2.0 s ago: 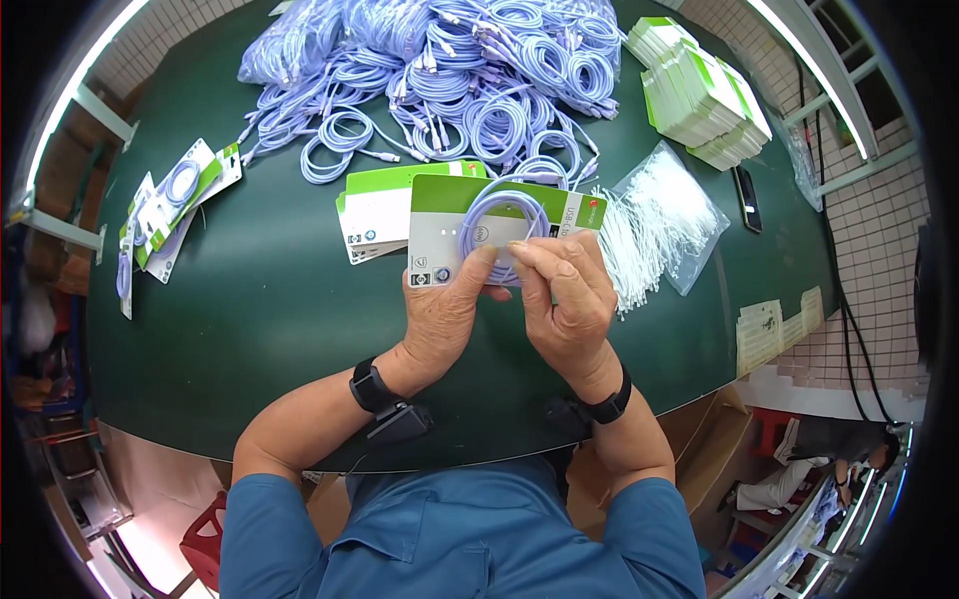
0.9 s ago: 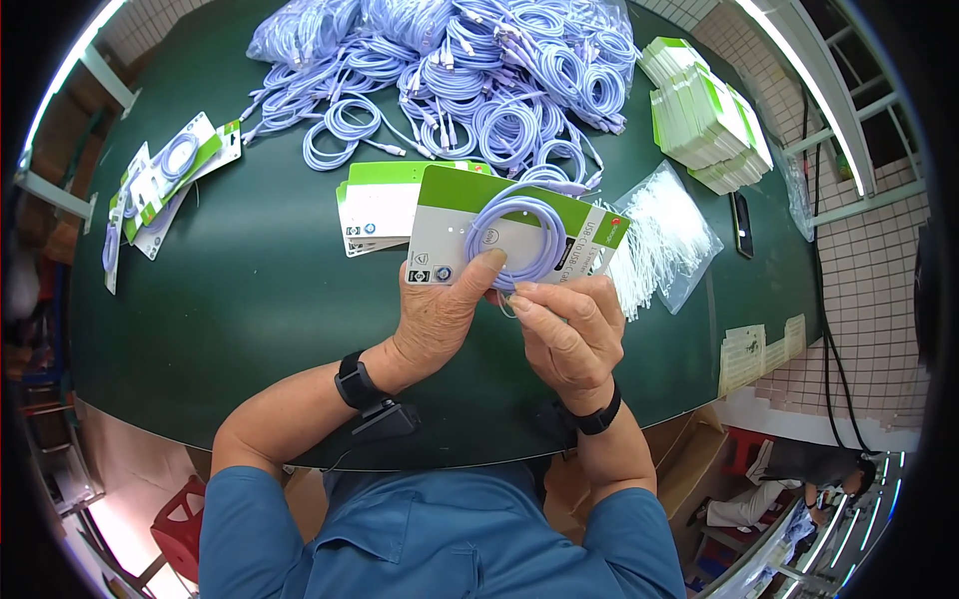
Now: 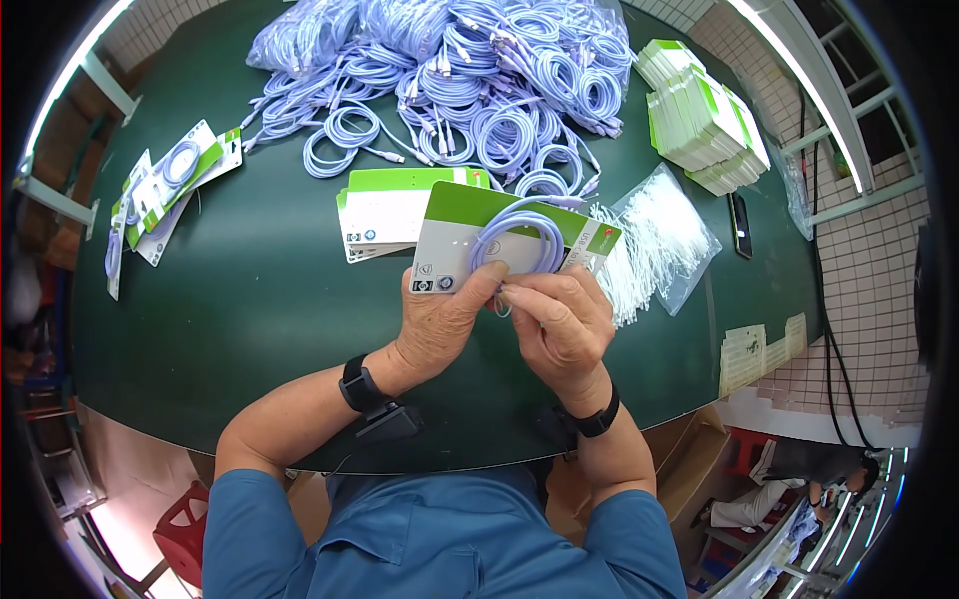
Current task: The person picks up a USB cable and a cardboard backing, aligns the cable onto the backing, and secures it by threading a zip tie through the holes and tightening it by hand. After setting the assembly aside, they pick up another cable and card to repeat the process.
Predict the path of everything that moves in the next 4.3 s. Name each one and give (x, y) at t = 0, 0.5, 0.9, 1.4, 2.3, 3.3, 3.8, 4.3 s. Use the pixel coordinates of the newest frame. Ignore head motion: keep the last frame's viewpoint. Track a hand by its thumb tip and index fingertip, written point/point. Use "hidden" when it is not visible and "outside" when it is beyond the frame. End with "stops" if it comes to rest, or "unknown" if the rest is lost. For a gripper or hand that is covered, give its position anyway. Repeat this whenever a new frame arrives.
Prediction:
green and white cardboard backing card: (509, 244) (510, 249) (509, 250) (540, 291) (534, 317) (512, 272) (491, 254) (505, 245)
coiled lavender USB cable: (517, 247) (511, 254) (511, 252) (536, 296) (534, 326) (508, 271) (467, 259) (482, 253)
white zip tie: (501, 304) (495, 307) (496, 298) (510, 295) (532, 291) (500, 305) (471, 293) (494, 289)
left hand: (499, 267)/(497, 257) (494, 268)/(492, 260) (495, 268)/(495, 256) (516, 302)/(521, 276) (516, 326)/(517, 312) (445, 266)/(407, 194) (463, 244)/(453, 225) (473, 244)/(471, 215)
right hand: (514, 296)/(514, 287) (509, 305)/(505, 294) (515, 288)/(512, 281) (570, 271)/(537, 264) (540, 269)/(542, 274) (554, 258)/(557, 239) (540, 266)/(547, 220) (530, 260)/(523, 242)

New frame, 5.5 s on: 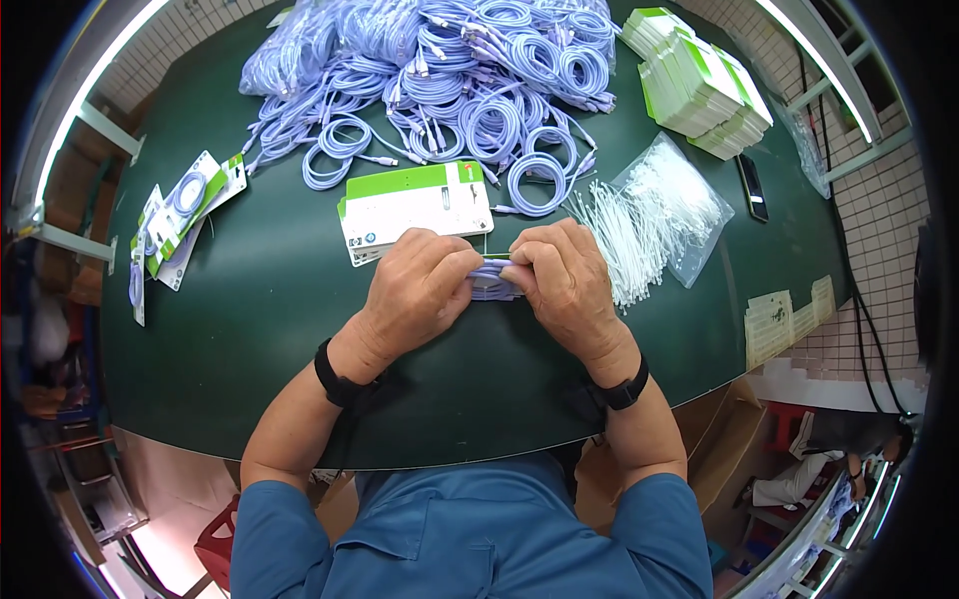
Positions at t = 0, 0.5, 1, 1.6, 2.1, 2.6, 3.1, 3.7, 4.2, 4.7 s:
green and white cardboard backing card: (498, 270) (499, 273) (501, 256) (489, 257) (502, 257) (506, 270) (517, 293) (530, 308) stops
coiled lavender USB cable: (491, 279) (490, 286) (492, 267) (484, 270) (492, 268) (491, 280) (504, 302) (516, 315) stops
white zip tie: (487, 244) (495, 249) (487, 238) (483, 241) (484, 240) (490, 246) (506, 265) (515, 280) stops
white zip tie: hidden hidden hidden hidden hidden (567, 245) (603, 223) (594, 210) (561, 248) (551, 239)
left hand: (461, 278)/(476, 260) (455, 279)/(474, 265) (461, 270)/(470, 259) (462, 271)/(467, 259) (460, 268)/(466, 260) (469, 278)/(471, 272) (480, 300)/(485, 291) (491, 308)/(493, 304) stops
right hand: (510, 269)/(524, 259) (507, 271)/(523, 259) (509, 267)/(530, 254) (502, 268)/(521, 258) (528, 250)/(544, 236) (583, 253)/(591, 251) (597, 225)/(600, 223) (596, 210)/(594, 193) (559, 227)/(553, 235) (547, 232)/(541, 238)

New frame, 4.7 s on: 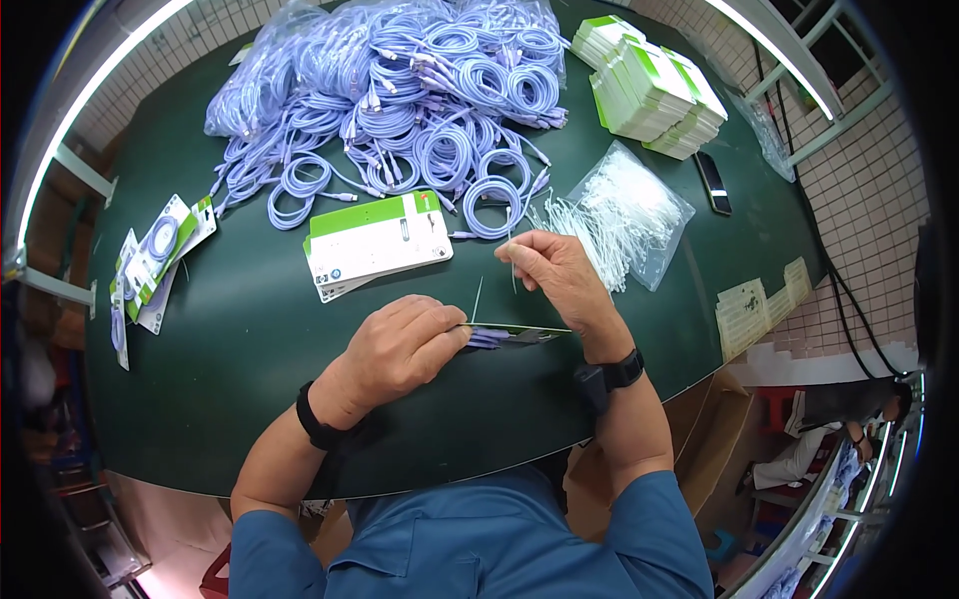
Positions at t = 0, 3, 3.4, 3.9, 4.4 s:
white zip tie: (511, 258) (490, 270) (482, 293) (479, 326) (477, 301)
right hand: (507, 251)/(501, 258) (477, 283)/(485, 280) (482, 269)/(476, 282) (479, 287)/(472, 296) (480, 303)/(463, 301)

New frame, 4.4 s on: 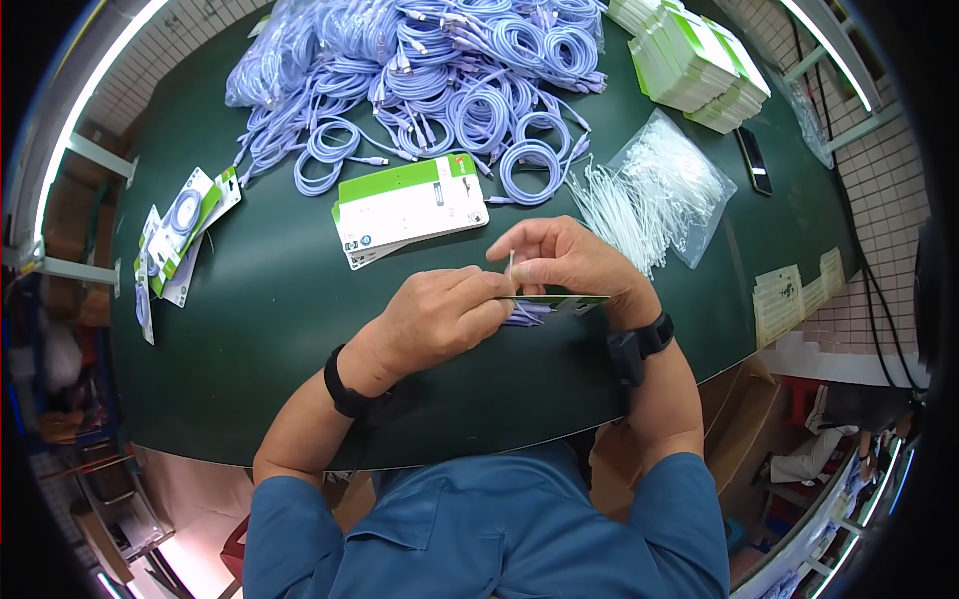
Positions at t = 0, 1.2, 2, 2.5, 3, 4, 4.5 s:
green and white cardboard backing card: (529, 304) (503, 301) (504, 304) (503, 311) (504, 314) (502, 309) (486, 291)
coiled lavender USB cable: (521, 313) (490, 303) (494, 306) (498, 310) (499, 313) (495, 311) (475, 294)
white zip tie: (511, 273) (507, 262) (501, 259) (497, 251) (500, 247) (505, 245) (486, 279)
left hand: (495, 311)/(498, 308) (475, 285)/(476, 268) (472, 288)/(478, 273) (480, 290)/(483, 270) (482, 294)/(485, 274) (474, 291)/(479, 277) (456, 273)/(463, 252)
right hand: (515, 275)/(497, 272) (497, 287)/(494, 262) (493, 269)/(499, 262) (495, 252)/(500, 246) (498, 249)/(504, 244) (500, 253)/(510, 251) (506, 298)/(488, 284)

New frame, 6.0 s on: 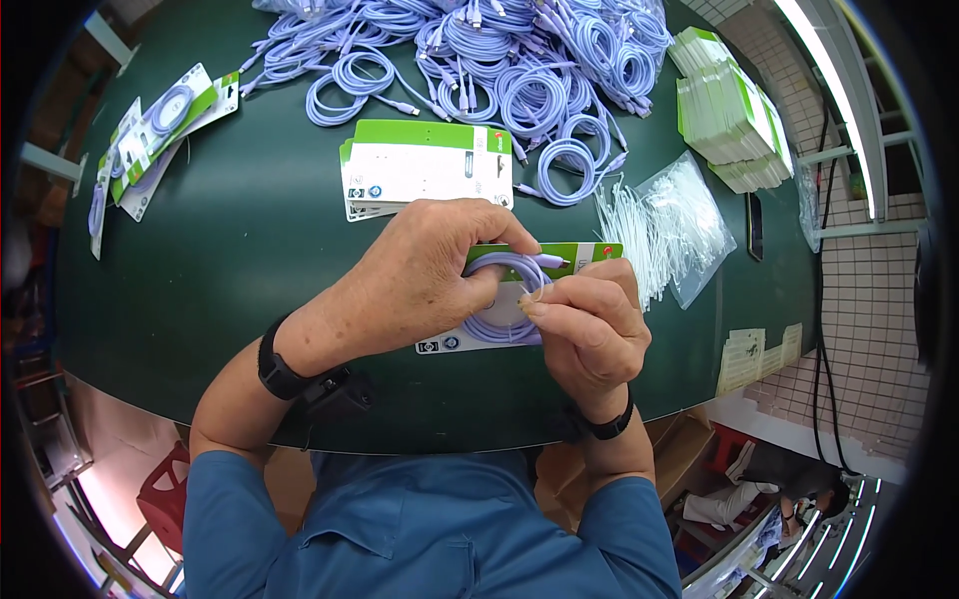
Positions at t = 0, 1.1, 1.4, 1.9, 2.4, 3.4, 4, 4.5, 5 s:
green and white cardboard backing card: (512, 297) (510, 295) (512, 305) (523, 286) (529, 303) (535, 324) (526, 307) (539, 305) (540, 250)
coiled lavender USB cable: (502, 297) (500, 295) (501, 303) (500, 290) (506, 305) (515, 324) (508, 301) (504, 314) (511, 262)
white zip tie: hidden hidden hidden (507, 333) (510, 350) (515, 362) (535, 260) (538, 265) hidden
white zip tie: (533, 285) (528, 271) (526, 270) (506, 256) (511, 271) (525, 263) (539, 266) (533, 258) (516, 235)
left hand: (486, 268)/(519, 249) (486, 270)/(518, 250) (490, 276)/(521, 258) (476, 257)/(510, 244) (473, 271)/(518, 254) (491, 292)/(534, 281) (489, 294)/(517, 284) (489, 296)/(498, 300) (490, 254)/(506, 231)
right hand: (526, 304)/(533, 312) (519, 289)/(520, 289) (517, 297)/(516, 291) (638, 240)/(654, 224) (573, 293)/(520, 238) (513, 285)/(531, 265) (561, 260)/(561, 257) (552, 252)/(553, 251) (583, 222)/(576, 208)

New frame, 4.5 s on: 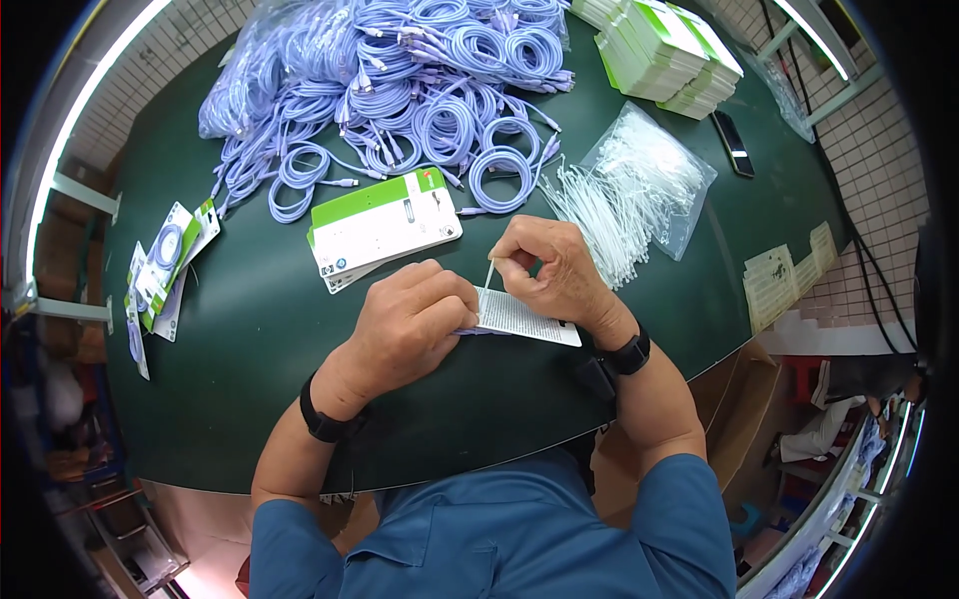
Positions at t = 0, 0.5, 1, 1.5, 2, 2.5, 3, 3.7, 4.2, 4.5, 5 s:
green and white cardboard backing card: (502, 313) (489, 263) (485, 225) (482, 239) (459, 264) (458, 268) (490, 227) (462, 280) (457, 267) (439, 264) (440, 267)
coiled lavender USB cable: (472, 331) (467, 283) (474, 245) (480, 261) (461, 284) (463, 288) (481, 248) (461, 294) (458, 267) (445, 270) (442, 275)
white zip tie: (490, 271) (464, 257) (435, 243) (442, 259) (442, 254) (443, 249) (443, 243) hidden hidden hidden hidden
left hand: (457, 320)/(457, 322) (443, 283)/(444, 259) (437, 255)/(430, 206) (441, 277)/(441, 249) (467, 270)/(466, 232) (465, 264)/(463, 239) (462, 266)/(432, 222) (447, 275)/(445, 220) (447, 257)/(439, 229) (432, 260)/(430, 232) (435, 276)/(429, 256)
right hand: (507, 259)/(505, 258) (527, 220)/(516, 210) (504, 229)/(492, 206) (507, 232)/(488, 213) (479, 253)/(463, 225) (472, 256)/(467, 234) (511, 224)/(502, 199) (474, 294)/(458, 253) (484, 267)/(485, 241) (545, 216)/(548, 209) (566, 225)/(578, 228)

